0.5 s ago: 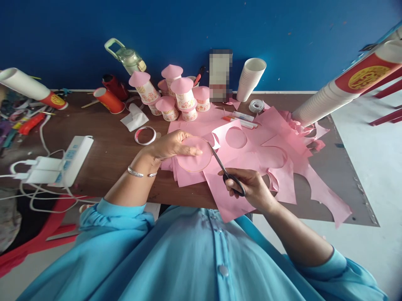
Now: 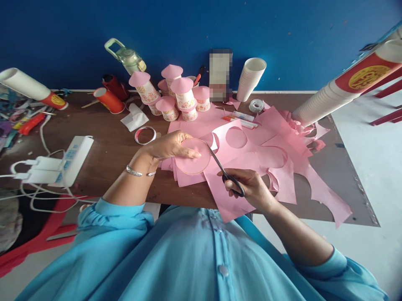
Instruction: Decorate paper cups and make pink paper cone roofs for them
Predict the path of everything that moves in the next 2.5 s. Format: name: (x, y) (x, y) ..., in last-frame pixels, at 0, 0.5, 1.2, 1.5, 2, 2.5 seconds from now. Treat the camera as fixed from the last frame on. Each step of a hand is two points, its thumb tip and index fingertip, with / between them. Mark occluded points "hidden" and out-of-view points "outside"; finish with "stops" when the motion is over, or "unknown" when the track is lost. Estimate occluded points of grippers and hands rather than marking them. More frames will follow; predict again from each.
black-handled scissors: (224, 173) (226, 172) (228, 171) (217, 188) (246, 169) (232, 128)
pink paper circle: (193, 156) (193, 153) (193, 145) (182, 135) (183, 138) (197, 134)
pink paper sheet with round cutouts: (231, 177) (231, 177) (231, 177) (228, 170) (231, 158) (233, 156)
left hand: (201, 158)/(197, 157) (198, 153)/(195, 150) (199, 143)/(196, 141) (187, 131)/(186, 130) (188, 134)/(188, 133) (203, 131)/(202, 127)
right hand: (222, 182)/(217, 178) (224, 179)/(220, 177) (221, 177)/(220, 170) (224, 192)/(218, 181) (260, 170)/(244, 165) (222, 136)/(228, 127)

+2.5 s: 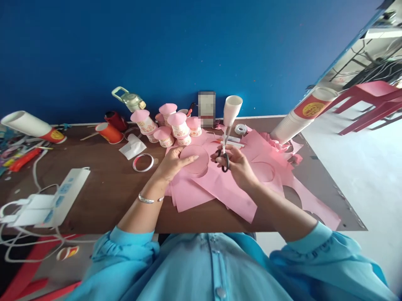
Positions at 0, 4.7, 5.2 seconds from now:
black-handled scissors: (224, 152) (213, 166) (212, 166)
left hand: (199, 157)/(198, 152) (199, 153)/(196, 160) unknown
right hand: (216, 160)/(220, 151) (209, 173)/(205, 168) (208, 173)/(205, 169)

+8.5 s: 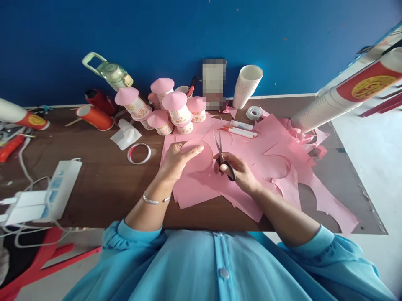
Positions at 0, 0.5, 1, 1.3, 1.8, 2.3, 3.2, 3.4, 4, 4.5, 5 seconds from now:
pink paper circle: (197, 156) (196, 154) (200, 153) (205, 156) (209, 160) (200, 153) (198, 150) stops
left hand: (205, 147)/(203, 150) (201, 146)/(198, 155) (198, 146)/(194, 155) (205, 155)/(204, 157) (212, 158)/(214, 160) (205, 146)/(202, 145) (202, 146)/(201, 139) stops
right hand: (219, 166)/(214, 159) (217, 165)/(211, 163) (217, 166)/(214, 163) (218, 163)/(219, 162) (219, 164)/(224, 167) (219, 163)/(216, 161) (214, 170)/(211, 168) stops

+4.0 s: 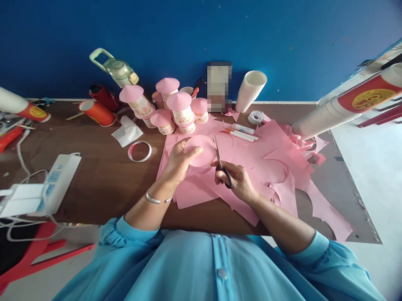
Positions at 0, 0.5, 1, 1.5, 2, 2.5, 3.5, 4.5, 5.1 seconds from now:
pink paper circle: (200, 151) (200, 151) (199, 150) (198, 151) (196, 151) (193, 151) (190, 149) (192, 150) (187, 145)
left hand: (206, 147)/(206, 140) (206, 147)/(206, 140) (204, 146)/(205, 142) (203, 147)/(204, 141) (201, 147)/(202, 142) (199, 148)/(199, 142) (197, 144)/(198, 141) (200, 147)/(199, 142) (192, 142)/(190, 137)

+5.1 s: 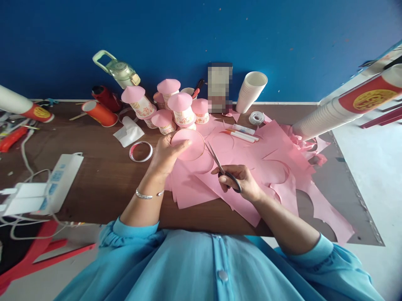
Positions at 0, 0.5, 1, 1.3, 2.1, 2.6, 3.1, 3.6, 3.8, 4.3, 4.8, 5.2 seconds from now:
black-handled scissors: (222, 171) (222, 168) (223, 168) (223, 169) (222, 169) (222, 169) (222, 170) (221, 171) (221, 171) (218, 174) (227, 161) (232, 156)
pink paper circle: (188, 145) (199, 155) (200, 157) (200, 157) (198, 157) (196, 156) (196, 156) (194, 155) (193, 154) (189, 149) (189, 138) (194, 141)
left hand: (193, 142)/(191, 137) (205, 152)/(205, 145) (207, 155)/(205, 151) (207, 155)/(205, 151) (205, 153)/(204, 146) (204, 151)/(205, 146) (204, 151)/(203, 144) (200, 149)/(201, 142) (199, 150)/(199, 143) (196, 143)/(195, 141) (191, 132)/(191, 137) (197, 138)/(194, 136)
right hand: (217, 177)/(212, 175) (217, 173)/(211, 172) (217, 173)/(212, 173) (216, 172)/(212, 173) (216, 174)/(211, 174) (216, 175)/(212, 176) (216, 175)/(211, 176) (216, 176)/(212, 178) (215, 177)/(211, 177) (212, 180)/(210, 179) (234, 162)/(213, 167) (227, 166)/(220, 159)

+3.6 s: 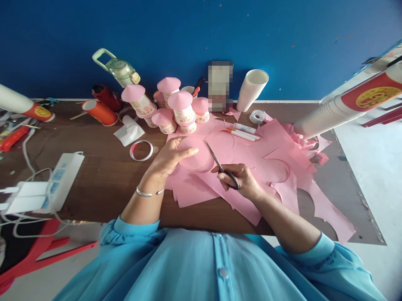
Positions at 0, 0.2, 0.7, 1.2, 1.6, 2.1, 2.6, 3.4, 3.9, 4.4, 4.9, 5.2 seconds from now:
black-handled scissors: (222, 170) (222, 170) (218, 173) (228, 160) (232, 154) (236, 149) (241, 150) (238, 150) (223, 167) (218, 165) (216, 170) (216, 171)
pink paper circle: (194, 154) (193, 153) (189, 148) (189, 137) (194, 140) (194, 137) (219, 161) (204, 142) (192, 144) (194, 139) (198, 144) (199, 144)
left hand: (200, 148)/(201, 141) (199, 148)/(199, 142) (196, 142)/(195, 140) (191, 131)/(191, 136) (197, 137)/(194, 134) (197, 136)/(193, 129) (219, 165)/(218, 164) (204, 143)/(202, 141) (192, 141)/(205, 140) (193, 137)/(194, 134) (198, 142)/(200, 136) (199, 143)/(201, 138)
right hand: (216, 175)/(212, 177) (215, 176)/(211, 176) (213, 179)/(210, 178) (234, 161)/(213, 166) (228, 165)/(221, 158) (225, 159)/(228, 148) (235, 159)/(229, 151) (241, 151)/(225, 149) (232, 164)/(214, 175) (211, 174)/(212, 166) (209, 178)/(208, 171) (210, 179)/(207, 170)

